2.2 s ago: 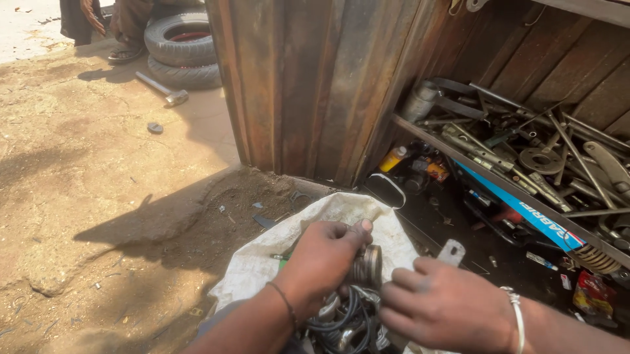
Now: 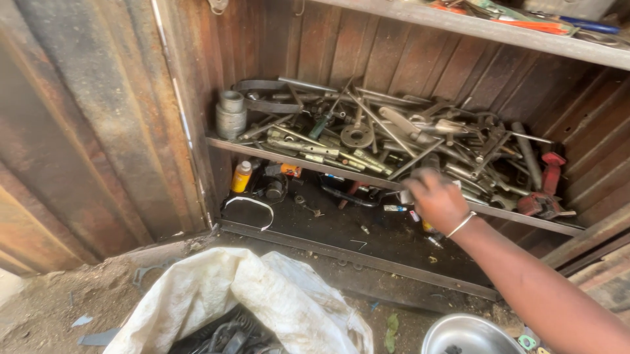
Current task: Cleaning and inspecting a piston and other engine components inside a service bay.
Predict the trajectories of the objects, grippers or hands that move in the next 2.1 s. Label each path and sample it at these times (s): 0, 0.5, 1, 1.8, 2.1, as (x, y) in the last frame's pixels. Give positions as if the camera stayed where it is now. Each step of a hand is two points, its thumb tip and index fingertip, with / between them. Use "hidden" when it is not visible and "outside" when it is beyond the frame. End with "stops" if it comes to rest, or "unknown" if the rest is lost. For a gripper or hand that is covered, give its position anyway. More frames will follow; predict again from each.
metal piston with wrist pin: hidden hidden hidden (215, 329) (209, 352)
flat metal scraper blade: (431, 192) (432, 206) (387, 265) (255, 344) outside
right hand: (417, 194)/(408, 180) (398, 221)/(398, 209) (371, 287)/(366, 275) outside/(209, 306) outside/(212, 336)

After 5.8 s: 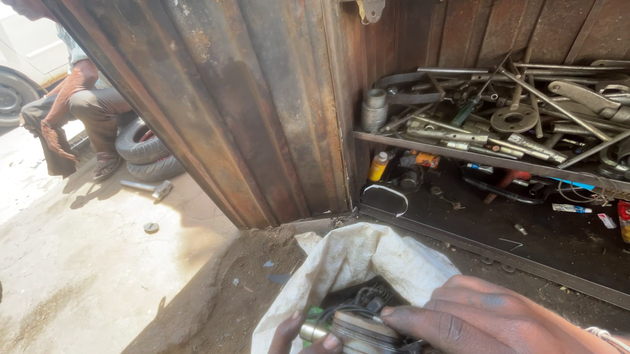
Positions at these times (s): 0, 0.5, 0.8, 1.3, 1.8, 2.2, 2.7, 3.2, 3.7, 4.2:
metal piston with wrist pin: (362, 332) (359, 331) (358, 324) (354, 310) (363, 299) (363, 301) (334, 291) (319, 291) (343, 296) (355, 320)
right hand: outside/(393, 309) (422, 341)/(396, 298) (413, 333)/(395, 292) (416, 321)/(388, 278) (418, 318)/(385, 275) (410, 315)/(375, 276) (411, 312)/(367, 276) (391, 336)/(359, 271) (373, 341)/(348, 268) outside/(340, 298)

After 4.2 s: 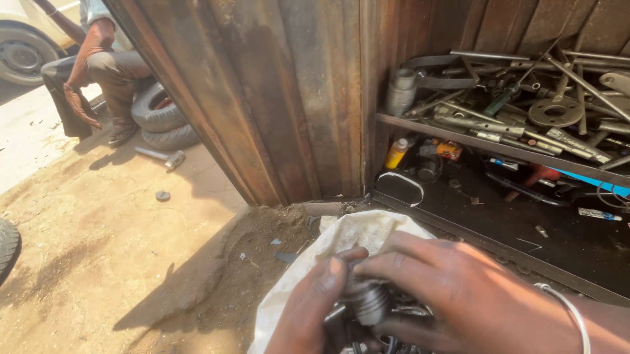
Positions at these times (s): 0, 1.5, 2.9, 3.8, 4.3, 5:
metal piston with wrist pin: (366, 298) (372, 328) outside (362, 324) (380, 332) (361, 310)
flat metal scraper blade: hidden (435, 302) (462, 266) (425, 333) (420, 336) (384, 318)
left hand: (330, 265)/(355, 263) outside/(369, 283) outside outside/(366, 287) outside/(378, 294) (373, 342)/(336, 245)
right hand: (385, 339)/(354, 275) (438, 311)/(422, 288) outside/(423, 348) (455, 347)/(427, 308) (461, 353)/(428, 317) (395, 326)/(391, 321)

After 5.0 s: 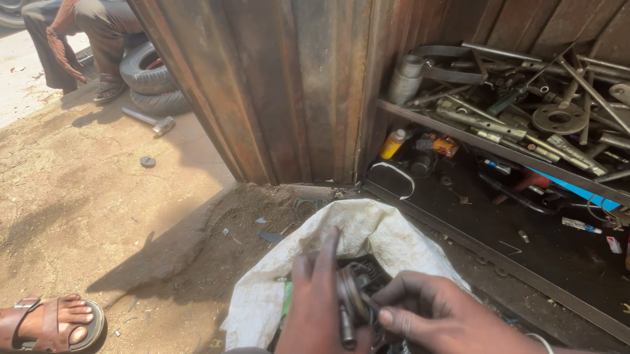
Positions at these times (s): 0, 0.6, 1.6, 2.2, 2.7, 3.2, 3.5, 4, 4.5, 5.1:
metal piston with wrist pin: (351, 297) (352, 314) (345, 300) (354, 328) (355, 325) (364, 344) outside (360, 344) outside outside
flat metal scraper blade: (374, 307) (379, 321) (377, 299) (375, 327) (375, 319) (392, 339) (396, 353) (411, 341) (421, 353) (478, 280)
left hand: (359, 330)/(333, 227) (332, 263)/(337, 250) (334, 287)/(324, 244) (361, 312)/(351, 281) (361, 317)/(349, 276) (372, 350)/(374, 304) outside/(385, 330) (355, 325)/(353, 301) outside/(369, 324) (369, 334)/outside
right hand: (386, 317)/(379, 310) (394, 340)/(382, 307) (391, 312)/(377, 308) (389, 344)/(381, 321) (389, 348)/(382, 309) outside/(397, 316) outside/(396, 335) outside/(415, 319) outside/(407, 343) outside/(408, 335)

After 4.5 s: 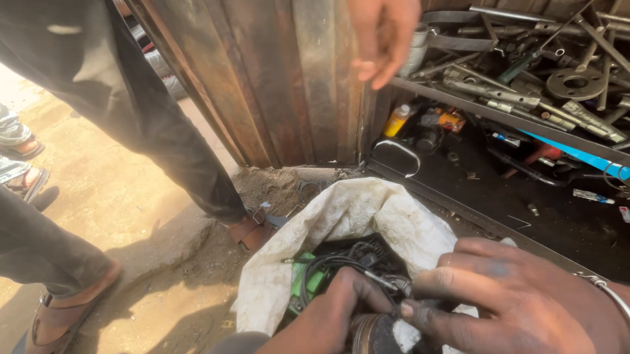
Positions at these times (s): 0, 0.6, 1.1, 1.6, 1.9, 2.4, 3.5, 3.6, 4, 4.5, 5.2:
metal piston with wrist pin: (376, 336) outside (376, 344) (347, 312) (334, 309) (348, 328) (355, 339) (361, 340) (356, 321) (349, 334) (362, 340)
flat metal scraper blade: (423, 327) (482, 253) (414, 324) (372, 295) (361, 303) (365, 320) (443, 247) (431, 257) (409, 292) (368, 313) (381, 316)
left hand: (389, 335)/(372, 301) (371, 311)/(389, 334) outside/(388, 318) (331, 260)/(348, 255) (301, 254)/(337, 282) (349, 265)/(361, 290) (368, 282)/(381, 300) (369, 289)/(373, 312) (353, 258)/(365, 287) (342, 270)/(353, 293) (359, 269)/(382, 300)
right hand: (455, 343)/(409, 318) outside/(411, 310) (452, 351)/(403, 315) (410, 317)/(379, 282) (397, 324)/(371, 293) (408, 335)/(368, 305) (413, 343)/(376, 321) (404, 344)/(369, 313) (401, 308)/(371, 298) (413, 337)/(365, 299) (409, 328)/(381, 301)

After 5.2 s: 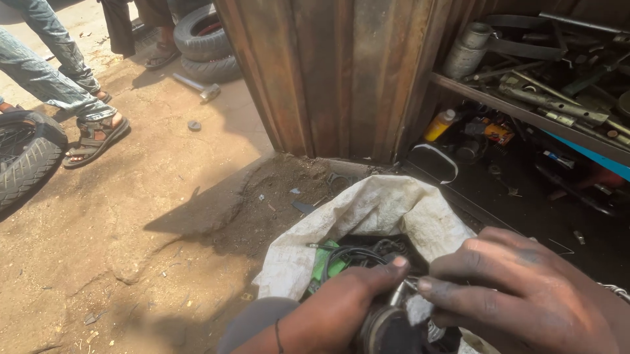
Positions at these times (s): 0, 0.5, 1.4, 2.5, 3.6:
metal piston with wrist pin: (394, 332) (397, 330) (405, 331) (415, 341) hidden
flat metal scraper blade: (421, 309) (429, 303) (395, 303) (391, 323) (582, 320)
left hand: (399, 262)/(418, 297) (403, 260)/(409, 306) (401, 285)/(415, 270) (402, 291)/(423, 297) (429, 292)/(410, 284)
right hand: (450, 327)/(423, 294) (455, 318)/(432, 288) (434, 314)/(399, 291) (423, 327)/(393, 302) (594, 317)/(575, 310)

